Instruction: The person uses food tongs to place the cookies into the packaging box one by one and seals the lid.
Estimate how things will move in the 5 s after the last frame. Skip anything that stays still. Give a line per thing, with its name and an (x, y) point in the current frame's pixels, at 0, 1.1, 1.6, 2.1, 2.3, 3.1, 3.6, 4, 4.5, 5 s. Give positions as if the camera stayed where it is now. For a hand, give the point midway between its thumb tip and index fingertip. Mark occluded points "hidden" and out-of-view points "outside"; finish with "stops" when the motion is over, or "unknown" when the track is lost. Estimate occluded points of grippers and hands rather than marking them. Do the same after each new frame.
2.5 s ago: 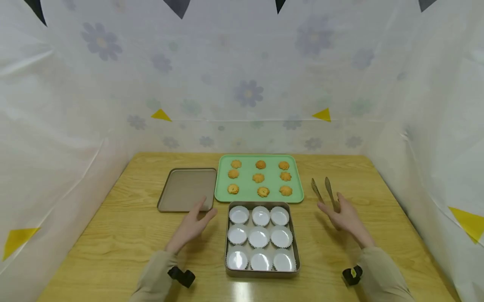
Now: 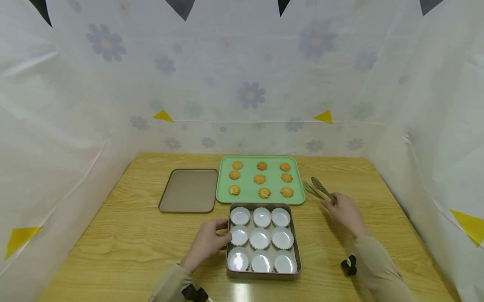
metal food tongs: (323, 195) (304, 197) (302, 198) (301, 198) (301, 198) (301, 196) (296, 192) (287, 194) (273, 202) (265, 211)
golden flower-shaped cookie: (287, 192) (287, 192) (287, 192) (287, 192) (287, 191) (288, 188) (281, 185) (269, 185) (254, 198) (245, 210)
right hand: (328, 205) (310, 209) (307, 209) (306, 208) (307, 208) (307, 206) (301, 201) (292, 204) (281, 214) (272, 217)

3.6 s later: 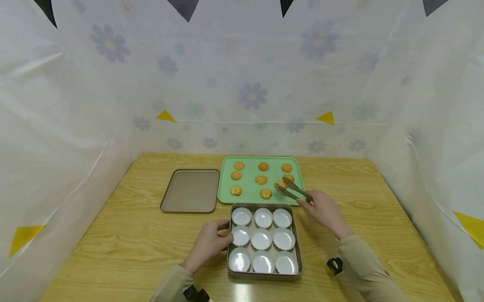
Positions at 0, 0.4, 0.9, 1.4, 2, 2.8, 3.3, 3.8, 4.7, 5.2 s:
metal food tongs: (297, 193) (289, 194) (275, 203) (266, 212) (263, 213) (260, 214) (260, 213) (272, 205) (298, 191) (301, 188)
golden flower-shaped cookie: (282, 185) (271, 186) (255, 199) (247, 210) (243, 213) (241, 214) (242, 220) stops
right hand: (302, 201) (294, 205) (283, 214) (274, 218) (269, 218) (267, 220) (269, 221) (277, 212) (302, 200) (306, 199)

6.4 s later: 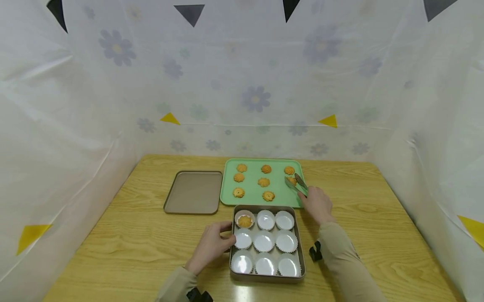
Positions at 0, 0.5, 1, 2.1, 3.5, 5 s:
metal food tongs: (302, 189) (302, 189) (303, 188) (304, 190) (305, 189) (301, 200)
golden flower-shaped cookie: (292, 181) (292, 180) (292, 180) (292, 182) (292, 180) (282, 189)
right hand: (305, 197) (307, 197) (308, 197) (309, 199) (310, 198) (309, 212)

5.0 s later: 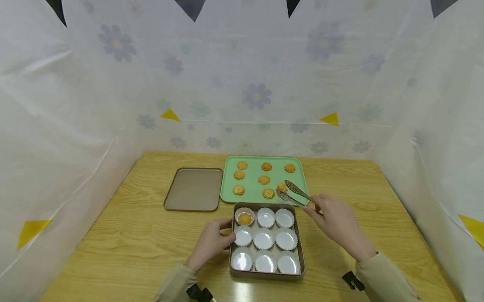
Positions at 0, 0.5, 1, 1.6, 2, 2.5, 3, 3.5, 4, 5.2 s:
metal food tongs: (301, 198) (285, 217) (284, 219) (284, 220) (284, 220) (282, 218) (292, 198) (307, 181) (302, 173) (300, 172)
golden flower-shaped cookie: (282, 187) (267, 208) (267, 213) (267, 214) (263, 219) stops
right hand: (309, 210) (297, 227) (296, 231) (295, 231) (293, 230) (294, 229) (297, 205) (313, 193) (307, 182) (302, 178)

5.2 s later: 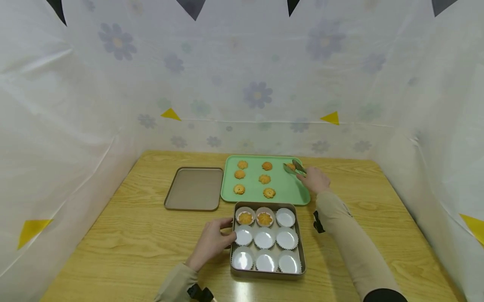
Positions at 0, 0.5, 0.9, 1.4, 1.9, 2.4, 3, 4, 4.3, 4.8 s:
metal food tongs: (300, 171) (301, 171) (301, 172) (303, 174) (305, 176) (305, 178) (306, 177) (312, 178) (311, 184) (307, 199)
golden flower-shaped cookie: (291, 167) (291, 167) (292, 167) (293, 169) (295, 171) (295, 174) (296, 174) (295, 175) (293, 182) (289, 200)
right hand: (303, 178) (304, 178) (306, 179) (307, 182) (310, 186) (311, 184) (312, 182) (322, 186) (324, 193) (319, 206)

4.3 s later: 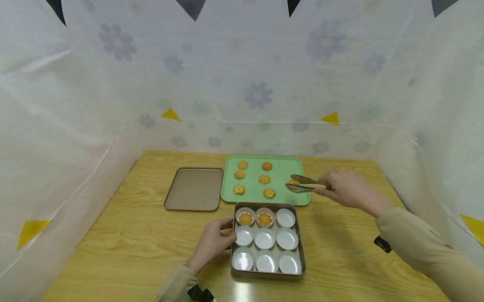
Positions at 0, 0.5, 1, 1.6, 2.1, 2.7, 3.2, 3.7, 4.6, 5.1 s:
metal food tongs: (312, 185) (308, 200) (304, 207) (301, 211) (300, 211) (299, 211) (300, 211) (300, 211) (306, 201) (307, 200)
golden flower-shaped cookie: (293, 182) (289, 200) (287, 209) (285, 214) (284, 214) (285, 215) (284, 218) stops
right hand: (324, 193) (319, 207) (316, 213) (310, 216) (308, 215) (309, 215) (310, 215) (311, 216) (312, 207) (311, 204)

